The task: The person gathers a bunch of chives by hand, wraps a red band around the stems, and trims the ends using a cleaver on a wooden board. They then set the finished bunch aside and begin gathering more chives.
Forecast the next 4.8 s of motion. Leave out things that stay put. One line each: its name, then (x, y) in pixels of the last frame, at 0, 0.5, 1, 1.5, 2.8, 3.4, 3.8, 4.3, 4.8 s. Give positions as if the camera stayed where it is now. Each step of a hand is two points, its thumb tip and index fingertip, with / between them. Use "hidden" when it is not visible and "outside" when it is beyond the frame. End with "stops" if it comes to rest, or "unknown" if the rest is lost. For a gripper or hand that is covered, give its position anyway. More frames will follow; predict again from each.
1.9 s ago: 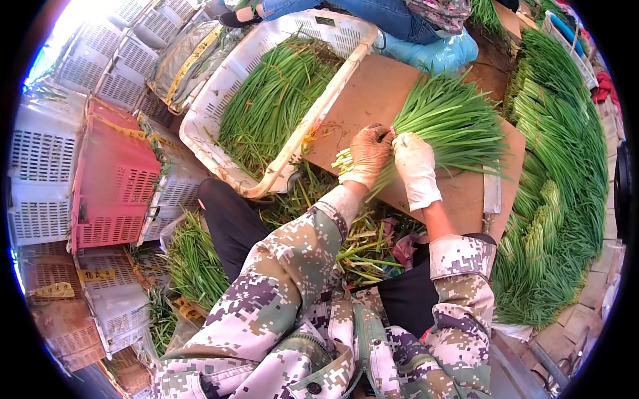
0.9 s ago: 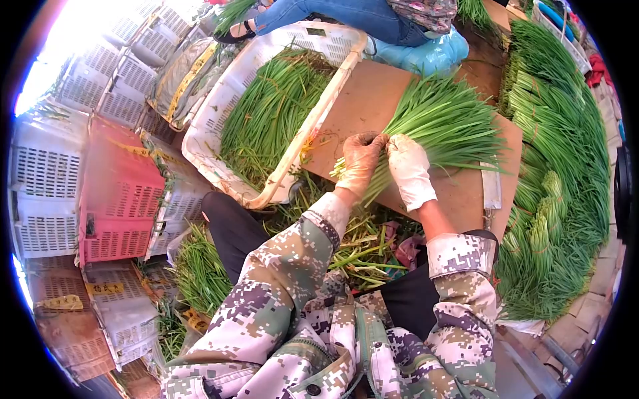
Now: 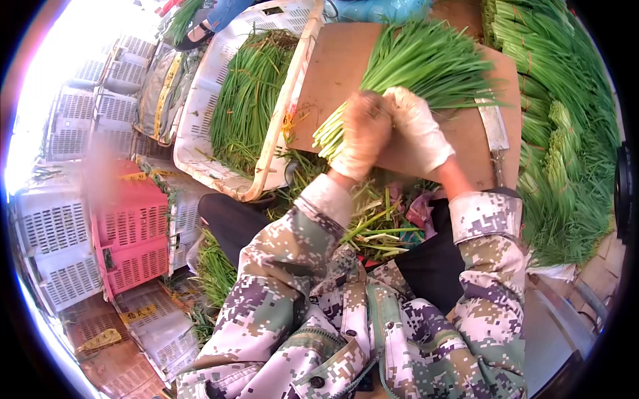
bunch of green chives: (401, 82) (409, 76) (407, 72) (404, 78) (406, 68) (409, 70) (400, 77) (397, 74) (407, 73)
red band: (371, 78) (374, 68) (357, 82) (378, 107) hidden (407, 111) (399, 103) (400, 95) (407, 104)
left hand: (392, 99)/(384, 102) (379, 58)/(374, 61) (375, 112)/(353, 81) (383, 121)/(345, 83) (401, 112)/(363, 79) (415, 114)/(384, 79) (407, 106)/(383, 90) (399, 106)/(382, 90) (415, 124)/(363, 82)
right hand: (388, 103)/(384, 98) (372, 74)/(375, 84) (361, 101)/(359, 91) (398, 137)/(398, 152) (396, 69)/(392, 90) (422, 105)/(421, 119) (416, 121)/(415, 134) (393, 144)/(396, 154) (416, 113)/(422, 95)

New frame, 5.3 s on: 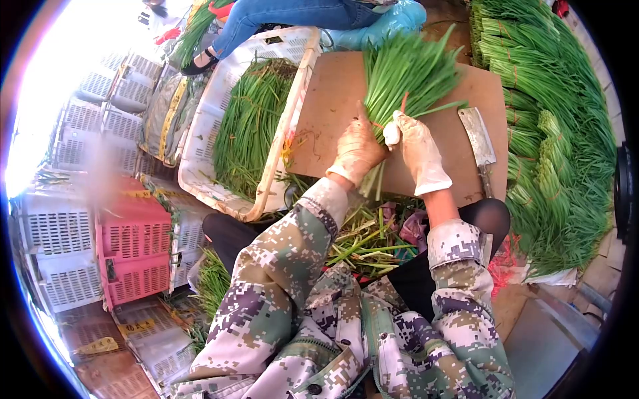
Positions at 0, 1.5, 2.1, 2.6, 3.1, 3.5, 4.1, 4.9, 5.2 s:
bunch of green chives: (395, 96) (392, 114) (388, 135) (344, 114) (318, 130) (315, 140) (297, 165) (303, 172) (303, 171)
red band: (402, 105) (379, 158) (379, 194) (363, 218) (352, 227) (353, 235) (330, 252) (328, 257) (328, 258)
left hand: (393, 145)/(352, 101) (384, 183)/(388, 162) (322, 173)/(337, 132) (340, 155)/(332, 121) (325, 181)/(308, 141) (321, 198)/(306, 155) (315, 206)/(301, 178) (323, 216)/(306, 181) (323, 218)/(307, 181)
right hand: (393, 121)/(385, 130) (411, 131)/(396, 149) (420, 131)/(394, 134) (356, 179)/(373, 138) (345, 190)/(358, 158) (347, 195)/(361, 175) (217, 150)/(196, 113) (233, 119)/(239, 81) (227, 117)/(238, 68)

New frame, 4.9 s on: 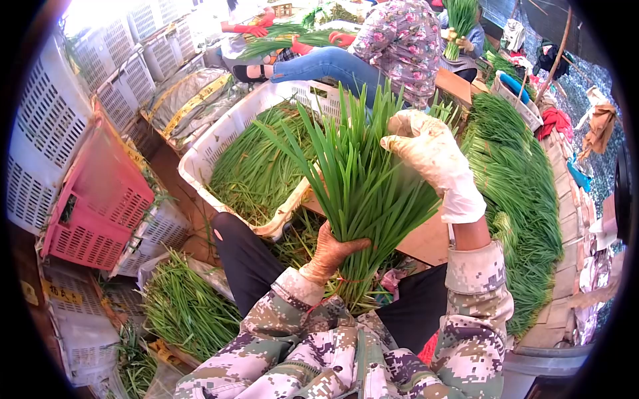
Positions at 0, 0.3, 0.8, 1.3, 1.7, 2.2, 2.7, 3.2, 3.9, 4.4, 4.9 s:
bunch of green chives: (363, 204) (364, 204) (364, 205) (361, 205) (361, 205) (360, 202) (355, 196) (352, 195) (352, 199) stops
left hand: (369, 241)/(359, 212) (369, 243)/(360, 213) (368, 242)/(360, 215) (368, 243)/(360, 214) (368, 243)/(359, 214) (366, 239)/(357, 213) (353, 231)/(344, 209) (353, 230)/(341, 206) (359, 235)/(347, 211) stops
right hand: (388, 145)/(393, 126) (385, 142)/(394, 118) (384, 146)/(391, 125) (386, 143)/(393, 123) (386, 142)/(390, 133) (383, 130)/(378, 125) (505, 98)/(494, 93) (434, 203)/(432, 197) (424, 146)/(438, 96) (433, 151)/(439, 123) (424, 151)/(417, 147)

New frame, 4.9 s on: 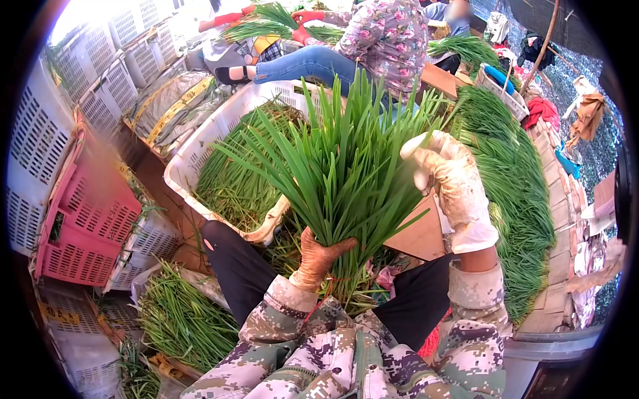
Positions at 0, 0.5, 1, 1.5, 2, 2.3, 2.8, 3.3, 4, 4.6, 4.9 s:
bunch of green chives: (347, 203) (350, 207) (356, 209) (353, 201) (354, 203) (351, 204) (345, 195) (350, 201) (323, 193) (295, 185) (315, 160)
red band: (335, 279) (337, 278) (334, 279) (339, 282) (342, 283) (339, 283) (342, 282) (336, 283) (362, 268) (399, 245) (389, 175)
right hand: (418, 150)/(410, 146) (468, 97)/(458, 89) (422, 161)/(429, 156) (516, 80)/(502, 78) (461, 133)/(452, 95) (429, 139)/(417, 107) (432, 122)/(422, 118) (460, 68)/(445, 52) (453, 138)/(440, 110) (491, 173)/(482, 165) (471, 208)/(465, 209)

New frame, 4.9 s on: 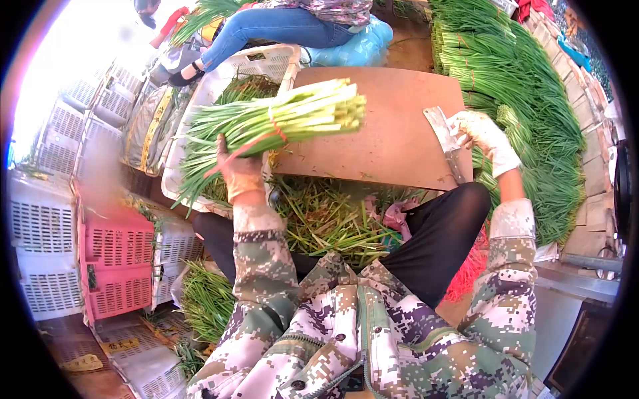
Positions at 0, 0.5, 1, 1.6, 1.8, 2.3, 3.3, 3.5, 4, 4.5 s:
bunch of green chives: (262, 126) (301, 131) (301, 131) (302, 134) (301, 129) (306, 130) (310, 133) (311, 131) stops
red band: (276, 126) (373, 111) (373, 111) (346, 163) (350, 158) (374, 141) stops
steel cleaver: (442, 134) (445, 123) (449, 114) (436, 88) (432, 85) (422, 83) (391, 99) (413, 84) (418, 91) (414, 76)
left hand: (218, 133)/(239, 120) (294, 147)/(296, 159) (377, 100)/(370, 69) (354, 150)/(357, 106) (355, 141)/(356, 98) (378, 129)/(358, 81) (381, 121)/(365, 101) (384, 122)/(366, 100) (389, 118)/(365, 97) (389, 108)/(365, 99)
right hand: (457, 120)/(451, 123) (440, 149)/(451, 141) (457, 130)/(461, 128) (446, 109)/(453, 107) (443, 108)/(448, 106) (432, 106)/(429, 112) (405, 119)/(407, 121) (421, 111)/(421, 115) (425, 111)/(427, 110) (420, 102)/(420, 101)

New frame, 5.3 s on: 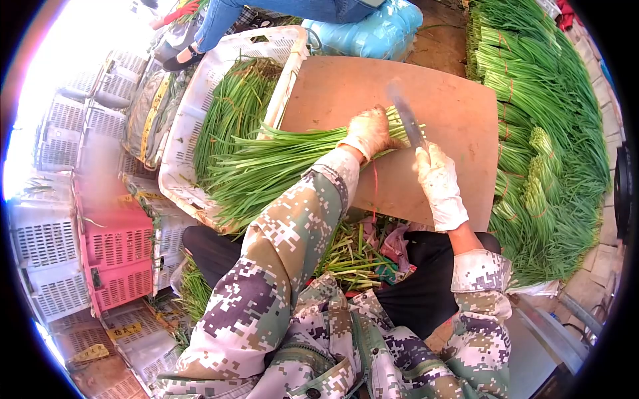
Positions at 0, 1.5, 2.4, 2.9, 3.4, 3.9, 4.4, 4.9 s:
bunch of green chives: (312, 152) (311, 158) (331, 159) (314, 154) (315, 155) stops
red band: (375, 178) (377, 185) (367, 157) (377, 179) (379, 183) (381, 188) stops
left hand: (404, 146)/(378, 117) (392, 148)/(376, 118) (385, 135)/(372, 99) (393, 147)/(374, 110) (395, 144)/(384, 122) stops
right hand: (420, 150)/(420, 147) (422, 153)/(423, 157) (420, 150)/(424, 160) (421, 151)/(425, 161) (420, 153)/(425, 161) (420, 152)/(425, 157) (422, 150)/(426, 157) (413, 138)/(418, 143)

